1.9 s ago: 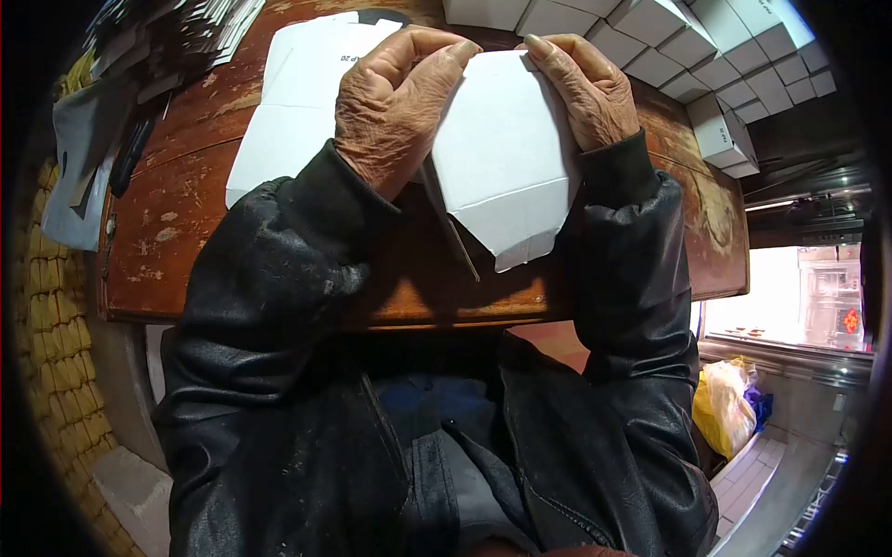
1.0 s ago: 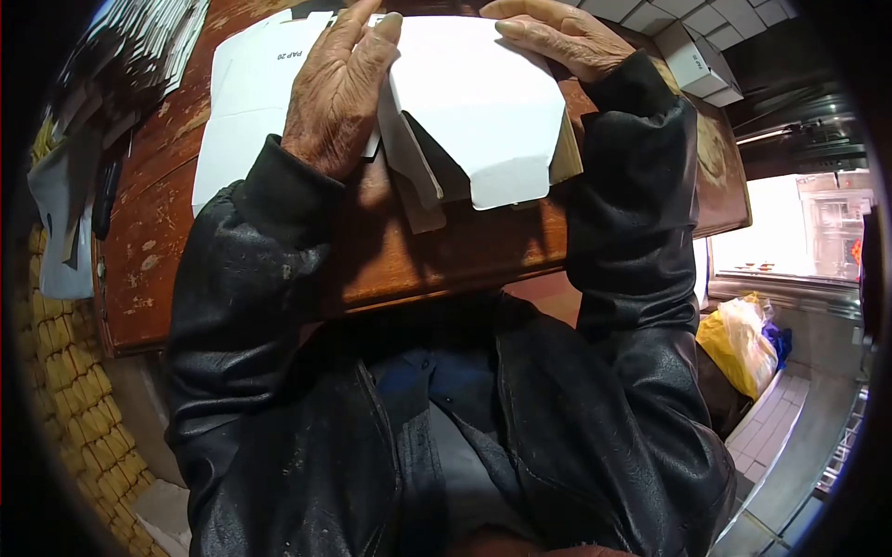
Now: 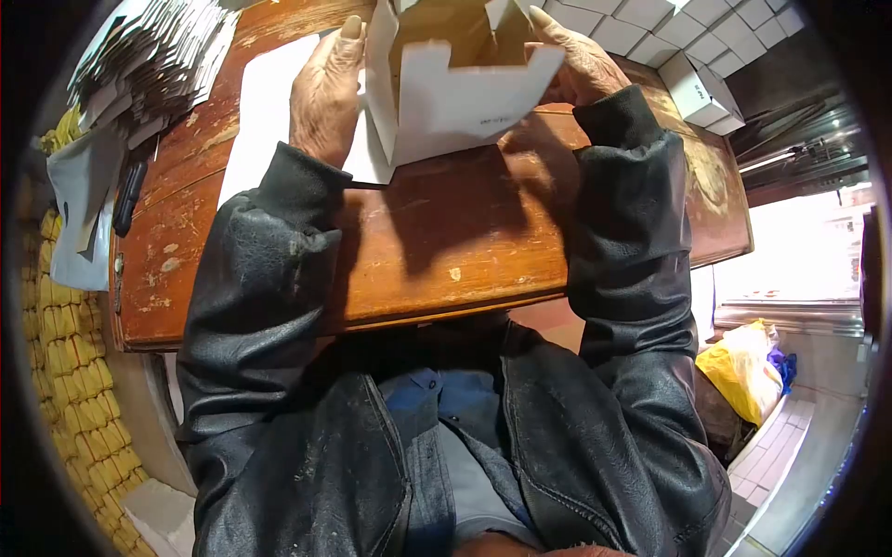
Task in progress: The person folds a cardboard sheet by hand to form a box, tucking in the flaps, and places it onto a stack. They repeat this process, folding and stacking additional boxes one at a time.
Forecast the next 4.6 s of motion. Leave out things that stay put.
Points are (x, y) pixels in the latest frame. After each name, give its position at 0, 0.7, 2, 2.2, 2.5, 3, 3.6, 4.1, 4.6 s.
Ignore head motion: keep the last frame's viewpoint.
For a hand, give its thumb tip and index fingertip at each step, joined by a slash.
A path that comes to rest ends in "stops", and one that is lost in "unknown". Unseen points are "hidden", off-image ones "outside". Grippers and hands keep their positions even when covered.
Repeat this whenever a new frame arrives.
white cardboard box: (453, 84) (453, 82) (451, 83) (457, 88) (433, 118) (382, 116) (390, 118) (459, 113) (454, 102)
left hand: (357, 28)/(378, 35) (386, 47)/(370, 13) (413, 68)/(386, 3) (419, 73)/(401, 8) (402, 73)/(407, 18) (389, 77)/(379, 25) (353, 81)/(364, 43) (400, 77)/(414, 41) (424, 86)/(415, 44)
right hand: (525, 20)/(500, 24) (498, 52)/(500, 5) (484, 82)/outside (481, 76)/outside (462, 62)/(462, 27) (418, 46)/(429, 38) (443, 52)/(442, 54) (490, 51)/(499, 27) (487, 74)/(488, 40)

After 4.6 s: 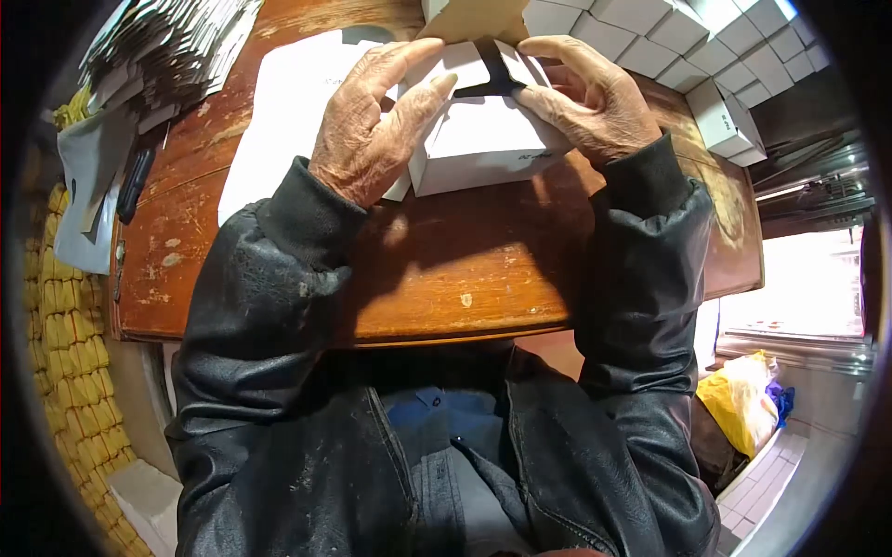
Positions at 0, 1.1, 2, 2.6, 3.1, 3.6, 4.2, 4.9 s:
white cardboard box: (481, 118) (480, 125) (481, 136) (478, 138) (475, 140) stops
left hand: (450, 99)/(443, 51) (435, 100)/(429, 73) (432, 109)/(425, 80) (443, 95)/(430, 43) (453, 96)/(438, 55) (472, 94)/(461, 61) (476, 101)/(466, 59) (470, 96)/(456, 52)
right hand: (518, 91)/(521, 53) (522, 72)/(507, 40) (517, 89)/(501, 57) (503, 112)/(494, 65) (493, 115)/(501, 66) (495, 110)/(500, 67) (487, 108)/(480, 59) (496, 109)/(480, 65)

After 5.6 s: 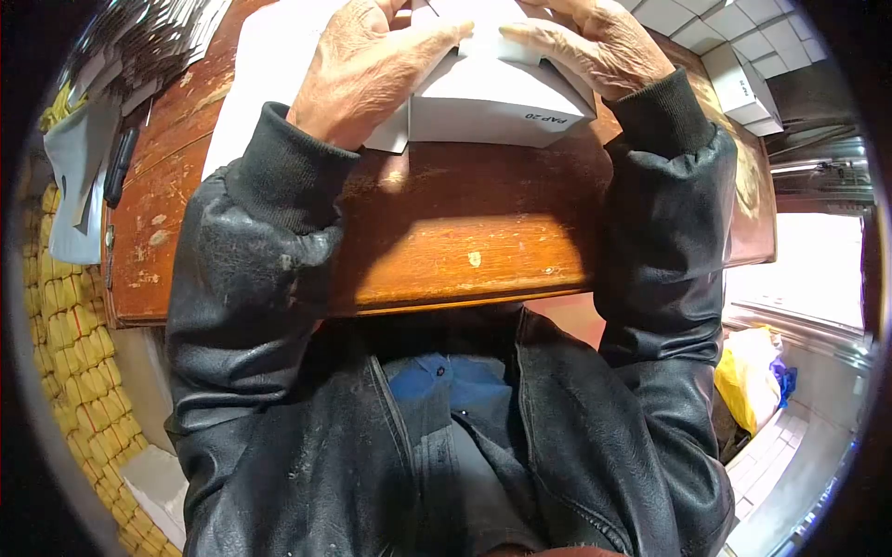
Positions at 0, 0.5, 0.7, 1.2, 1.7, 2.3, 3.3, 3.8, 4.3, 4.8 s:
white cardboard box: (491, 81) (489, 70) (485, 66) (476, 61) (472, 67) (564, 31) (722, 76) (720, 68) stops
left hand: (469, 18)/outside (438, 34)/outside (410, 47)/outside (427, 19)/(451, 13) (408, 0)/outside outside (486, 16)/(477, 5) (493, 27)/(484, 12) (505, 31)/(497, 13) outside
right hand: (512, 23)/(511, 10) (505, 7)/(495, 3) (504, 11)/outside (488, 26)/outside (538, 153)/(533, 6) (621, 88)/outside (714, 89)/(752, 100) (712, 80)/(736, 84) (706, 81)/(742, 85) (602, 15)/(596, 11)

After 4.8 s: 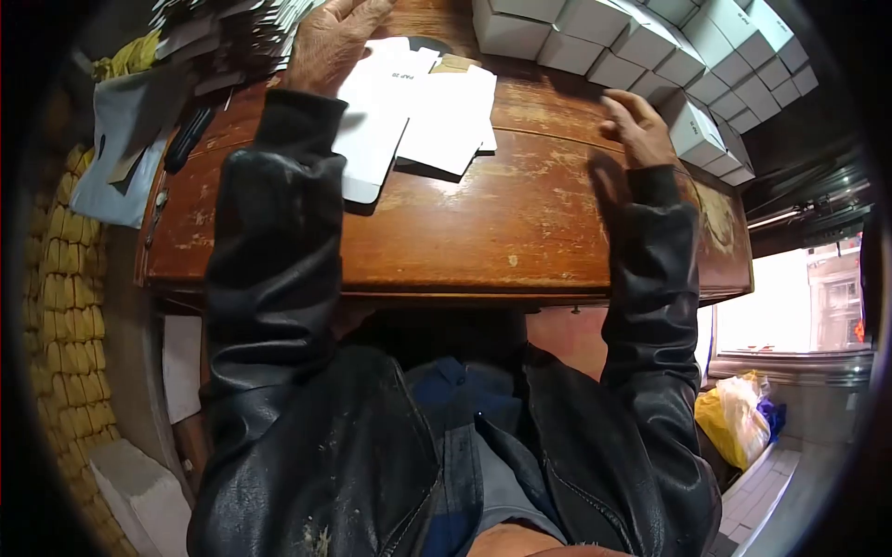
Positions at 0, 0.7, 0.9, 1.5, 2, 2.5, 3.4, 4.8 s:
white cardboard box: (407, 111) (396, 113) (402, 111) (402, 86) (460, 43) (552, 49) (580, 28) (453, 51)
left hand: outside/(375, 4) (361, 71)/(332, 74) (371, 64)/(345, 71) (377, 20)/(365, 12) (487, 77)/outside (567, 104)/outside (504, 116)/outside outside
right hand: (608, 97)/(604, 93) (469, 91)/(489, 71) (474, 89)/(495, 69) (475, 65)/(461, 54) (490, 69)/(499, 11) (565, 73)/(549, 33) (644, 154)/(640, 33) (591, 49)/(573, 41)

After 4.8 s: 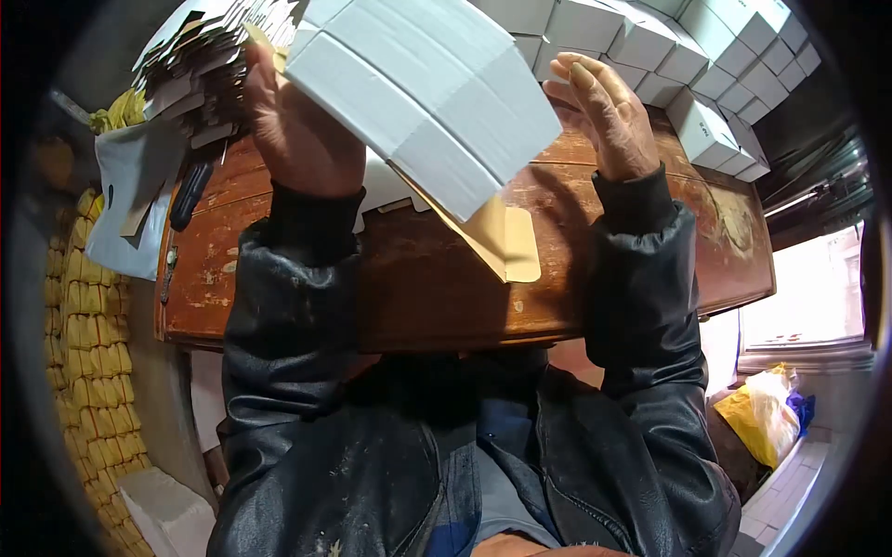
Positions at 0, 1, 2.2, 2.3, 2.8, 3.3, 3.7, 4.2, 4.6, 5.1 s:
white cardboard box: (418, 104) (484, 162) (457, 185) (455, 183) (429, 181) (431, 185) (436, 184) (437, 184) (433, 178) (443, 171)
left hand: (250, 66)/(291, 33) (485, 155)/(446, 51) (440, 279)/(465, 127) (436, 278)/(454, 128) (413, 294)/(427, 119) (438, 258)/(443, 107) (433, 263)/(450, 123) (431, 239)/(451, 115) (413, 202)/(435, 112) (420, 197)/(431, 114)
right hand: (579, 70)/(561, 58) (539, 169)/(531, 96) (525, 219)/(500, 125) (529, 232)/(496, 136) (519, 214)/(484, 137) (500, 225)/(472, 128) (512, 228)/(485, 133) (520, 160)/(481, 121) (497, 174)/(474, 130) (501, 158)/(504, 145)

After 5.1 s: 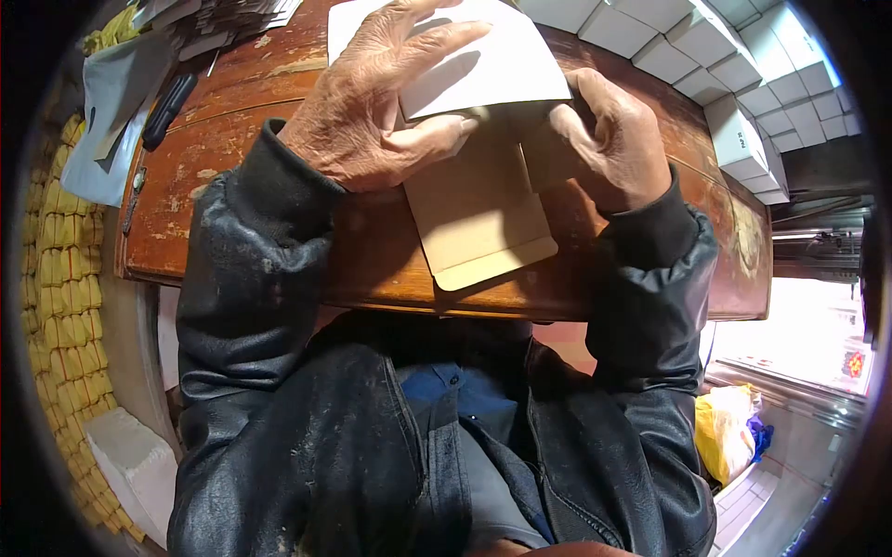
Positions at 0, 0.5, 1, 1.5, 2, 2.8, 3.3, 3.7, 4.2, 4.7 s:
white cardboard box: (481, 100) (502, 100) (503, 99) (502, 107) (494, 105) (503, 92) (513, 106) (506, 107) stops
left hand: (449, 126)/(488, 26) (476, 130)/(497, 38) (470, 128)/(487, 29) (484, 131)/(483, 28) (485, 113)/(474, 31) (483, 102)/(481, 33) (487, 130)/(495, 47) (507, 122)/(505, 49) (461, 107)/(501, 51) (470, 128)/(491, 53)
right hand: (552, 103)/(557, 89) (588, 122)/(600, 124) (541, 128)/(561, 45) (577, 163)/(564, 68) (539, 115)/(555, 37) (530, 248)/(524, 234) (543, 180)/(552, 145) (547, 158)/(551, 124) (559, 148)/(560, 114) (561, 154)/(563, 127)

